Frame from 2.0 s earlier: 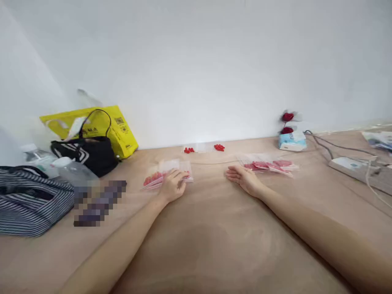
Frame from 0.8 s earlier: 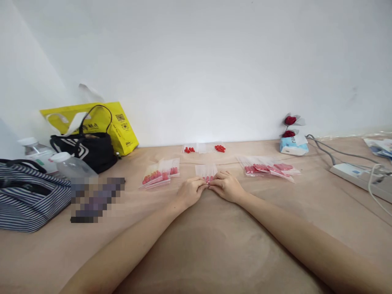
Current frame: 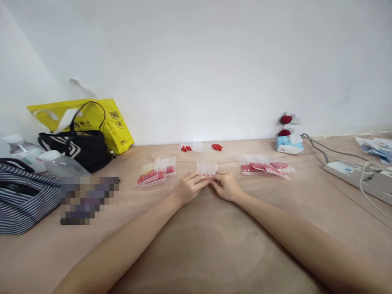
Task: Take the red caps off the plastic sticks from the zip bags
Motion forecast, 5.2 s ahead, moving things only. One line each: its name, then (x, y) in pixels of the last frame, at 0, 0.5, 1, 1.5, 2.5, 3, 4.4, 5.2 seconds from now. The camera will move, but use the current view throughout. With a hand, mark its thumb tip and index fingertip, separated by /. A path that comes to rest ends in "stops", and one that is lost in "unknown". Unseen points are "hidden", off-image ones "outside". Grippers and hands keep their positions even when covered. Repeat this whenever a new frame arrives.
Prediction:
clear zip bag: (207, 171) (209, 170) (211, 168) (211, 168) (212, 169) (206, 174) (200, 183) (198, 184)
left hand: (205, 185)/(211, 183) (205, 182)/(206, 185) (206, 181)/(206, 176) (205, 180)/(209, 180) (206, 181)/(207, 183) (210, 199)/(209, 169) (197, 191)/(197, 178) (198, 187)/(199, 179)
right hand: (210, 181)/(209, 184) (209, 183)/(207, 184) (212, 178)/(211, 181) (211, 180)/(210, 184) (210, 181)/(210, 184) (213, 181)/(208, 183) (209, 192)/(205, 185) (206, 192)/(205, 184)

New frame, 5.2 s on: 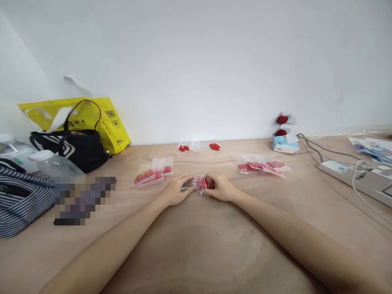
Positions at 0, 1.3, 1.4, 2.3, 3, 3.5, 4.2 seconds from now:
bunch of red-capped sticks: (205, 183) (235, 171) stops
bunch of red-capped sticks: hidden hidden hidden (201, 182) (206, 184) (222, 176) (222, 170)
left hand: (195, 187)/(197, 178) (190, 183)/(190, 175) (190, 183)/(190, 175) (192, 182)/(195, 177) (195, 187)/(198, 178) (193, 185)/(194, 177) (191, 182)/(190, 176)
right hand: (204, 191)/(203, 184) (234, 171)/(237, 174) (233, 172)/(236, 175) (212, 183)/(210, 183) (207, 188)/(209, 185) (223, 178)/(222, 175) (220, 179)/(219, 181)

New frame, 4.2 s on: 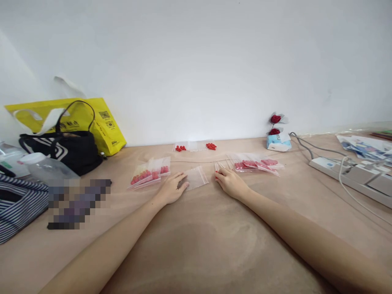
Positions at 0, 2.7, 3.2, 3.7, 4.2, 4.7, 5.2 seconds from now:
clear zip bag: (194, 178) (132, 190) stops
clear zip bag: (141, 175) hidden hidden hidden (193, 175) stops

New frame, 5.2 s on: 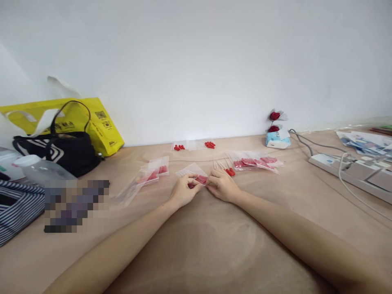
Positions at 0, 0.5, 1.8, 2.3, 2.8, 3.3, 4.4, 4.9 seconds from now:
clear zip bag: (193, 174) (193, 174) (195, 180) (195, 188) (193, 187) (193, 190) (195, 190) (189, 184)
bunch of red-capped sticks: hidden hidden hidden hidden hidden hidden (209, 188) (222, 166)
left hand: (201, 186)/(202, 187) (199, 185)/(201, 188) (190, 180)/(193, 178) (194, 195)/(192, 186) (196, 194)/(194, 186) (196, 197)/(199, 185) (196, 197)/(197, 185) (188, 189)/(188, 179)
right hand: (207, 185)/(207, 187) (204, 185)/(205, 187) (209, 189)/(207, 190) (209, 192)/(202, 184) (206, 195)/(203, 188) (204, 200)/(203, 190) (210, 198)/(208, 190) (220, 171)/(221, 167)

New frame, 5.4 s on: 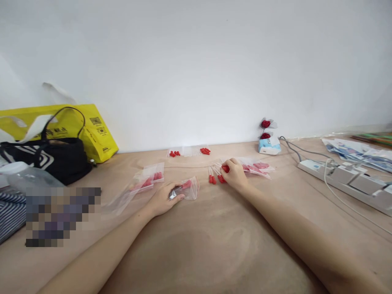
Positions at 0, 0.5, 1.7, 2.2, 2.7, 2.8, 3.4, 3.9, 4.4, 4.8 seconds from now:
clear zip bag: (185, 189) (185, 190) (192, 196) (192, 196) (191, 196) (191, 196) (189, 189) (185, 192) (167, 179) (126, 196)
bunch of red-capped sticks: (185, 185) (185, 187) (192, 192) (196, 196) (203, 194) (204, 193) (221, 165) (213, 173) hidden hidden
left hand: (183, 195)/(183, 186) (183, 195)/(183, 187) (189, 198)/(193, 190) (189, 200)/(193, 191) (189, 201)/(193, 192) (189, 200)/(192, 191) (186, 197)/(187, 189) (175, 190)/(173, 189) (163, 177)/(163, 173) (121, 193)/(121, 187)
right hand: (224, 169)/(223, 170) (220, 172)/(220, 172) (199, 196)/(198, 191) (199, 204)/(201, 194) (206, 200)/(202, 196) (207, 199)/(203, 195) (221, 166)/(221, 163) (213, 176)/(210, 179) (208, 184)/(208, 182) (208, 185)/(206, 184)

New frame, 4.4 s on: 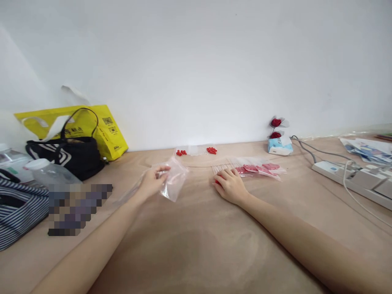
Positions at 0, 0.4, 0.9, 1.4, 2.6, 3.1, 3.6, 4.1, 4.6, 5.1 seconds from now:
clear zip bag: (173, 178) (135, 193) (133, 196) (129, 200) stops
clear zip bag: (154, 177) (154, 177) (154, 177) (181, 174) (198, 179) (196, 179) (196, 177) (195, 181) (198, 187) (199, 195)
left hand: (169, 176)/(170, 172) (131, 189)/(130, 184) (152, 189)/(151, 180) (183, 184)/(185, 185) (196, 191)/(197, 194) (199, 190)/(200, 191) (200, 188)/(200, 192) (192, 181)/(191, 185) (195, 190)/(198, 186) (193, 202)/(196, 189)
right hand: (215, 183)/(215, 181) (214, 184)/(213, 183) (215, 185)/(214, 186) (214, 185)/(214, 187) (208, 189)/(208, 192) (204, 189)/(203, 191) (203, 187)/(204, 191) (202, 192)/(203, 195) (212, 193)/(210, 194) (208, 191)/(210, 193)

